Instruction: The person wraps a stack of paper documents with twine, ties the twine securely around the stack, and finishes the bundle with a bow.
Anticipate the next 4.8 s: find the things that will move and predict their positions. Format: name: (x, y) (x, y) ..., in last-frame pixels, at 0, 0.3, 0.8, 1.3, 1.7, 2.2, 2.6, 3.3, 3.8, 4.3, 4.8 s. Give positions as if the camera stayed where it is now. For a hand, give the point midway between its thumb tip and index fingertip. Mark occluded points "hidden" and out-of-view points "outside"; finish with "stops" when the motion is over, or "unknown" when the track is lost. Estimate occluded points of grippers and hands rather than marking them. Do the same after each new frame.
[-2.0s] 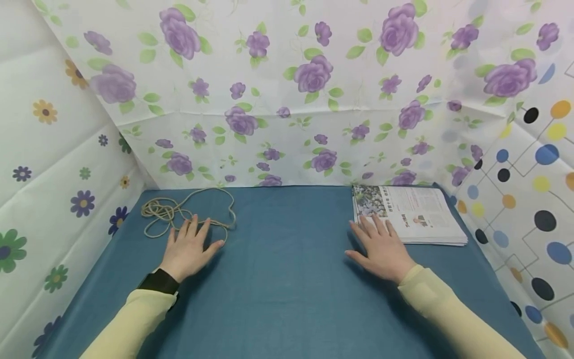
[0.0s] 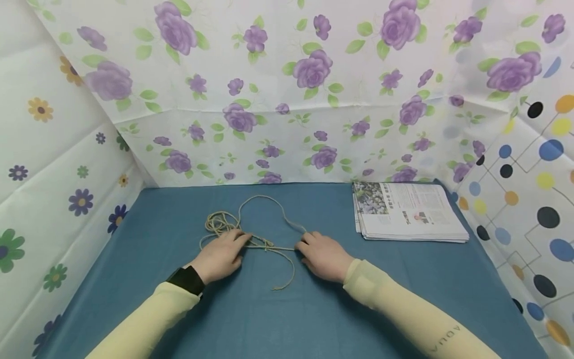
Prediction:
beige twine: (251, 235) (255, 240) (261, 239) (267, 232) (266, 233) (272, 231) (274, 233) (276, 233) (279, 235) (280, 230) (281, 236)
left hand: (246, 243) (232, 241) (209, 231) (204, 224) (204, 221) (199, 218) (193, 219) (184, 218) (183, 221) (175, 220) (176, 222)
right hand: (294, 252) (309, 257) (341, 253) (358, 230) (361, 222) (368, 216) (378, 214) (392, 217) (405, 205) (403, 217) (403, 227)

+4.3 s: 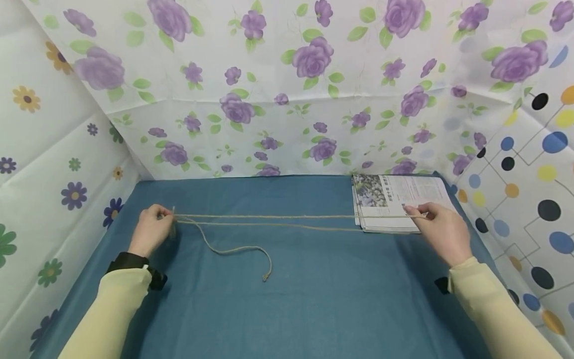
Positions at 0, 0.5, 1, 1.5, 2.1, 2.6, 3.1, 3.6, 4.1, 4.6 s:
beige twine: (280, 224) (281, 231) (281, 233) (278, 240) (283, 239) (275, 242) (278, 238) (282, 238) (286, 246) (289, 244)
left hand: (172, 214) (173, 216) (180, 216) (198, 220) (222, 225) (222, 225) (207, 223) (187, 213) (177, 214) (176, 211)
right hand: (403, 211) (403, 221) (406, 226) (368, 227) (300, 237) (277, 256) (323, 243) (374, 241) (402, 238) (360, 252)

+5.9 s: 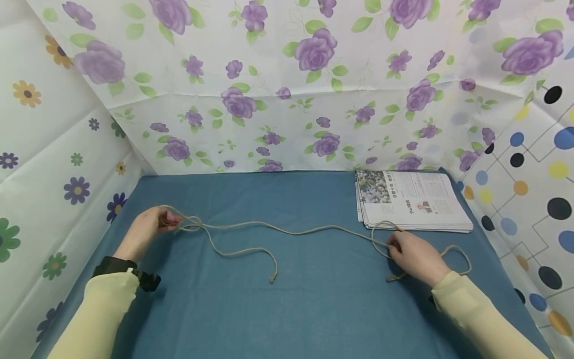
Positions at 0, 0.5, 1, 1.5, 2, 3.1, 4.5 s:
beige twine: (292, 233) (294, 234) (296, 234) (306, 232) (339, 217) (335, 215) (311, 220)
left hand: (170, 212) (191, 212) (196, 210) (218, 220) (254, 234) (239, 224) (202, 216)
right hand: (382, 244) (374, 244) (373, 245) (352, 230) (275, 226) (274, 229) (320, 203)

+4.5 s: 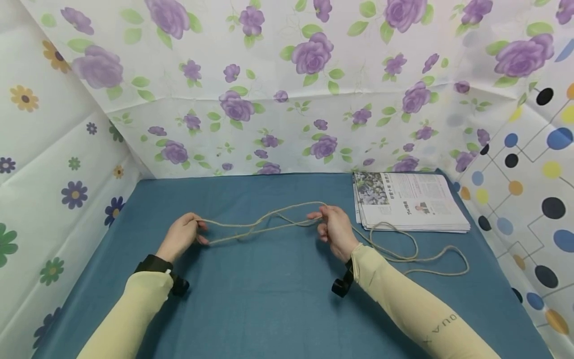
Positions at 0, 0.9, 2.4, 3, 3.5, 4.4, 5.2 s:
beige twine: (309, 221) (312, 224) (292, 229) (297, 226) (293, 242) stops
left hand: (200, 219) (242, 226) (189, 229) (254, 226) (192, 237) (170, 250) (158, 243)
right hand: (318, 204) (311, 211) (370, 250) (367, 253) (388, 246) (410, 242) (411, 241)

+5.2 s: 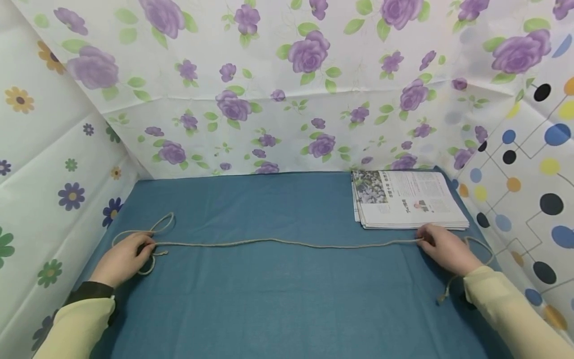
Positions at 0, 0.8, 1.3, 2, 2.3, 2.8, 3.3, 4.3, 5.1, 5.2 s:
left hand: (157, 244) (154, 248) (150, 247) (149, 248) (149, 248) (162, 230) (230, 215) unknown
right hand: (410, 240) (422, 241) (423, 238) (422, 239) (417, 239) (415, 220) (418, 202) (422, 210) stops

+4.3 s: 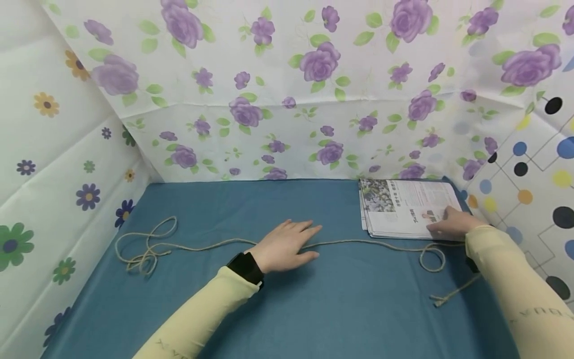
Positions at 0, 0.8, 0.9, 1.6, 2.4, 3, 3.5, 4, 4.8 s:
stack of printed papers: (414, 208) (412, 208) (412, 208) (403, 210) (352, 210) (311, 207) stops
right hand: (430, 219) (427, 221) (427, 221) (422, 222) (374, 219) (349, 209) (357, 206) (352, 210) (354, 203)

